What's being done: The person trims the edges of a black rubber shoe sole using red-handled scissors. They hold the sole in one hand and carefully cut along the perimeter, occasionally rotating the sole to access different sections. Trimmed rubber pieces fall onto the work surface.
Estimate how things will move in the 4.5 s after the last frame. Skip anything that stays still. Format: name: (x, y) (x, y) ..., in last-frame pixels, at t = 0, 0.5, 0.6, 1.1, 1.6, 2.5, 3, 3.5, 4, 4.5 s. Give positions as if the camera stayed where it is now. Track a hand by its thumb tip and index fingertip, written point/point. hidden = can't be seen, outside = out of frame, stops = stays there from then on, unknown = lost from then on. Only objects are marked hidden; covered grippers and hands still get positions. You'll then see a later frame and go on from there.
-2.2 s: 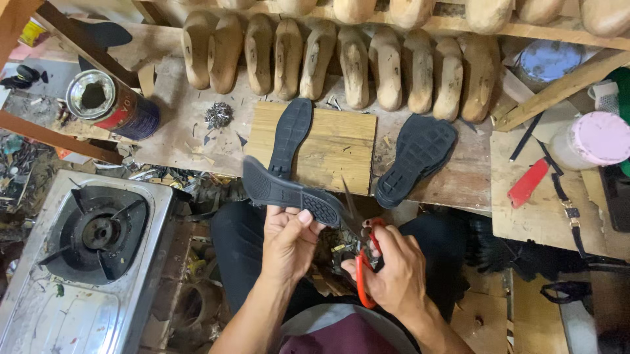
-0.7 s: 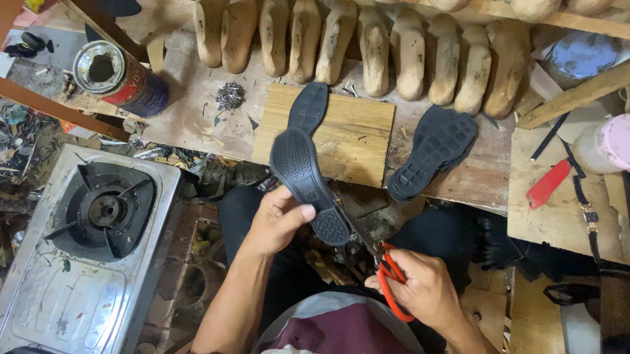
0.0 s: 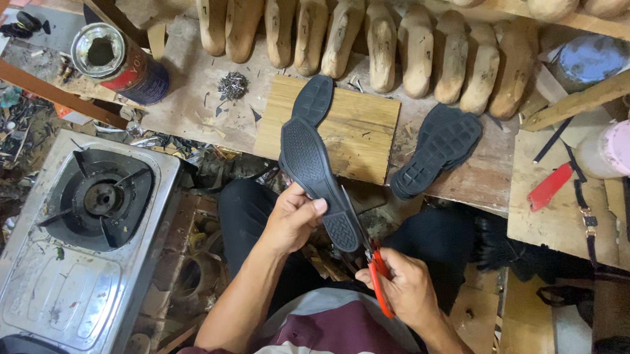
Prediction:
red-handled scissors: (370, 254) (371, 250) (371, 250) (379, 247) (376, 243) (364, 249) (364, 250) (365, 251) (368, 245) (373, 229)
black rubber shoe sole: (318, 185) (322, 188) (323, 186) (314, 184) (314, 178) (324, 203) (324, 204) (324, 205) (327, 206) (319, 184)
left hand: (324, 204)/(327, 181) (333, 210)/(334, 188) (332, 209)/(332, 184) (321, 197)/(320, 178) (312, 183)/(321, 175) (329, 212)/(332, 195) (330, 213)/(333, 196) (329, 213)/(331, 197) (331, 217)/(335, 201) (309, 180)/(315, 162)
right hand: (359, 272)/(371, 263) (359, 273)/(372, 262) (362, 271)/(370, 259) (371, 265)/(369, 259) (369, 268)/(368, 253) (352, 275)/(366, 261) (353, 276)/(365, 263) (354, 276)/(367, 259) (354, 269)/(373, 252) (358, 250)/(376, 235)

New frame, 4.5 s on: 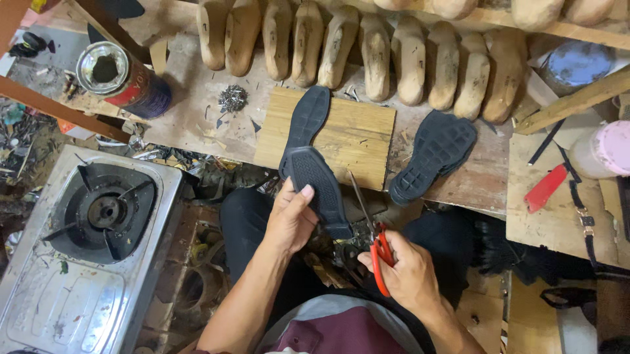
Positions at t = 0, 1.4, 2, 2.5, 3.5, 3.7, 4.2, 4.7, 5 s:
red-handled scissors: (374, 235) (372, 228) (377, 228) (378, 233) (392, 242) (405, 222) (408, 201) (372, 224) (369, 226)
black rubber shoe sole: (319, 192) (332, 208) (324, 210) (324, 213) (323, 224) (342, 233) (354, 212) (287, 183) (285, 186)
left hand: (309, 188)/(314, 171) (326, 209)/(329, 192) (319, 211)/(326, 200) (318, 213)/(325, 201) (317, 225)/(326, 216) (335, 234)/(346, 223) (326, 230)/(357, 214) (294, 193)/(298, 177) (298, 198)/(302, 183)
right hand: (360, 257)/(377, 241) (360, 255)/(378, 240) (364, 261)/(382, 226) (365, 265)/(383, 231) (394, 269)/(406, 250) (390, 255)/(394, 234) (377, 230)/(380, 229) (357, 251)/(376, 223) (351, 251)/(373, 223)

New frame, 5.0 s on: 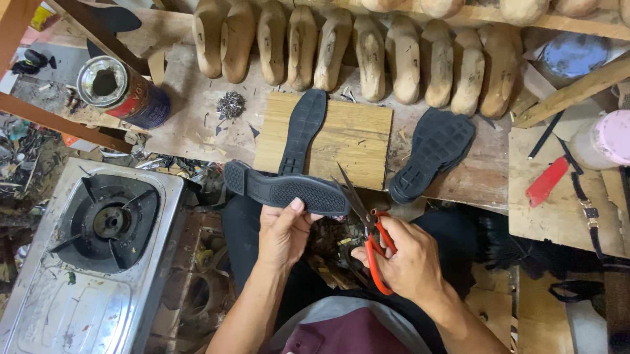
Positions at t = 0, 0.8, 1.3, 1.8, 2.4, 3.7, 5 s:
red-handled scissors: (370, 226) (379, 245) (381, 250) (387, 243) (381, 260) (367, 250) (371, 250)
black rubber shoe sole: (285, 190) (296, 194) (300, 196) (318, 203) (324, 216) (339, 237) (316, 199)
left hand: (298, 201)/(302, 186) (312, 213)/(316, 199) (312, 216)/(317, 202) (329, 230)/(337, 216) (316, 206)/(311, 179) (335, 222)/(336, 199) (304, 194)/(311, 182)
right hand: (353, 252)/(374, 223) (369, 273)/(385, 245) (372, 275)/(388, 252) (376, 267)/(390, 259) (376, 276)/(382, 277) (363, 268)/(368, 256) (368, 278)/(372, 260)

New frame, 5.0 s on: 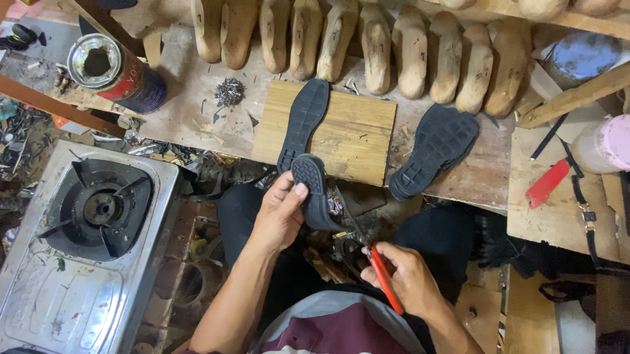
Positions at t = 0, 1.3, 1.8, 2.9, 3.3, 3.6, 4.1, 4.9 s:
red-handled scissors: (367, 246) (387, 255) (384, 233) (393, 238) (388, 241) (376, 247) (363, 248) (363, 256)
black rubber shoe sole: (315, 193) (321, 223) (301, 241) (291, 259) (312, 143) (304, 128) (302, 124) (307, 122)
left hand: (302, 187)/(310, 175) (314, 226)/(326, 205) (290, 183)/(325, 192) (319, 210)/(337, 242) (292, 169)/(262, 135) (299, 169)/(284, 165) (301, 158)/(284, 156) (433, 194)/(412, 160)
right hand: (363, 273)/(368, 256) (382, 285)/(400, 260) (371, 259)/(396, 239) (391, 267)/(407, 235) (381, 266)/(396, 245) (369, 261)/(383, 251) (355, 255)/(368, 237) (355, 252)/(367, 243)

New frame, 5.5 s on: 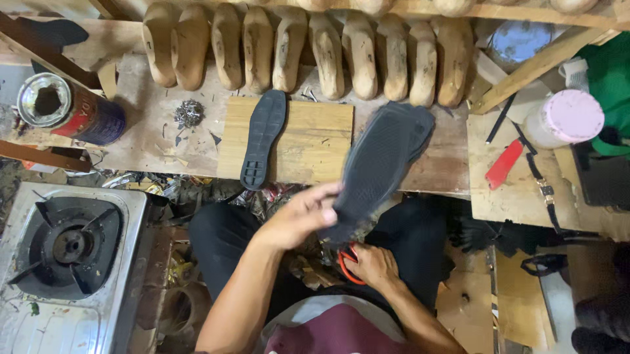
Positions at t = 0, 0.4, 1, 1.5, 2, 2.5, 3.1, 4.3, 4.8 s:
red-handled scissors: (345, 256) (356, 247) (354, 256) (354, 259) (365, 257) (347, 250) (351, 256) (355, 249) (360, 247)
black rubber shoe sole: (369, 182) (292, 188) (285, 194) (297, 205) (307, 213) (304, 218) (304, 226) (303, 220) (302, 221)
left hand: (333, 210)/(351, 194) (298, 202)/(291, 174) (298, 214)/(292, 193) (306, 226)/(302, 201) (301, 214)/(301, 199) (306, 222)/(303, 210) (304, 232)/(305, 212) (296, 223)/(300, 202) (296, 222)/(303, 210)
right hand: (336, 257)/(347, 247) (347, 261)/(354, 256) (351, 283)/(362, 270) (348, 282)/(354, 271) (347, 274)/(357, 269) (340, 271)/(350, 258) (341, 282)/(360, 268) (348, 271)/(357, 256) (350, 274)/(365, 249)

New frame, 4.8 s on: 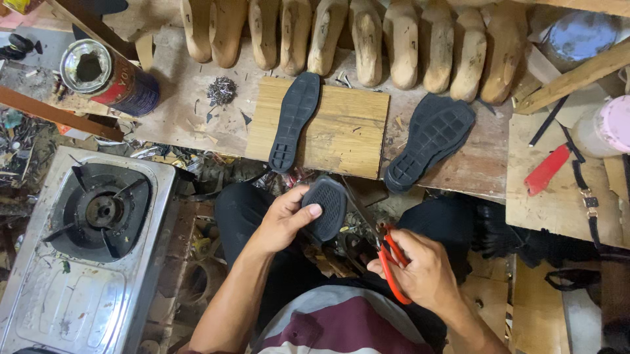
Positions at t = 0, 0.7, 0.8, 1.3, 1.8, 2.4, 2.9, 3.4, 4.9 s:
red-handled scissors: (381, 240) (386, 249) (388, 247) (383, 217) (402, 214) (372, 230) (372, 234) (378, 247) (370, 246)
black rubber shoe sole: (324, 208) (322, 223) (321, 224) (352, 241) (333, 207) (287, 182) (286, 186) (284, 184) (303, 189)
left hand: (318, 208)/(326, 197) (316, 224)/(326, 215) (315, 225)/(325, 217) (348, 240)/(359, 222) (322, 227)/(340, 205) (298, 198)/(300, 178) (298, 203)/(300, 183) (295, 204)/(300, 183) (313, 214)/(310, 182)
right hand: (369, 266)/(386, 242) (381, 273)/(397, 249) (386, 271)/(399, 251) (372, 248)/(378, 237) (372, 244)/(377, 224) (355, 257)/(378, 229) (356, 261)/(379, 239) (366, 277)/(387, 252) (361, 275)/(379, 258)

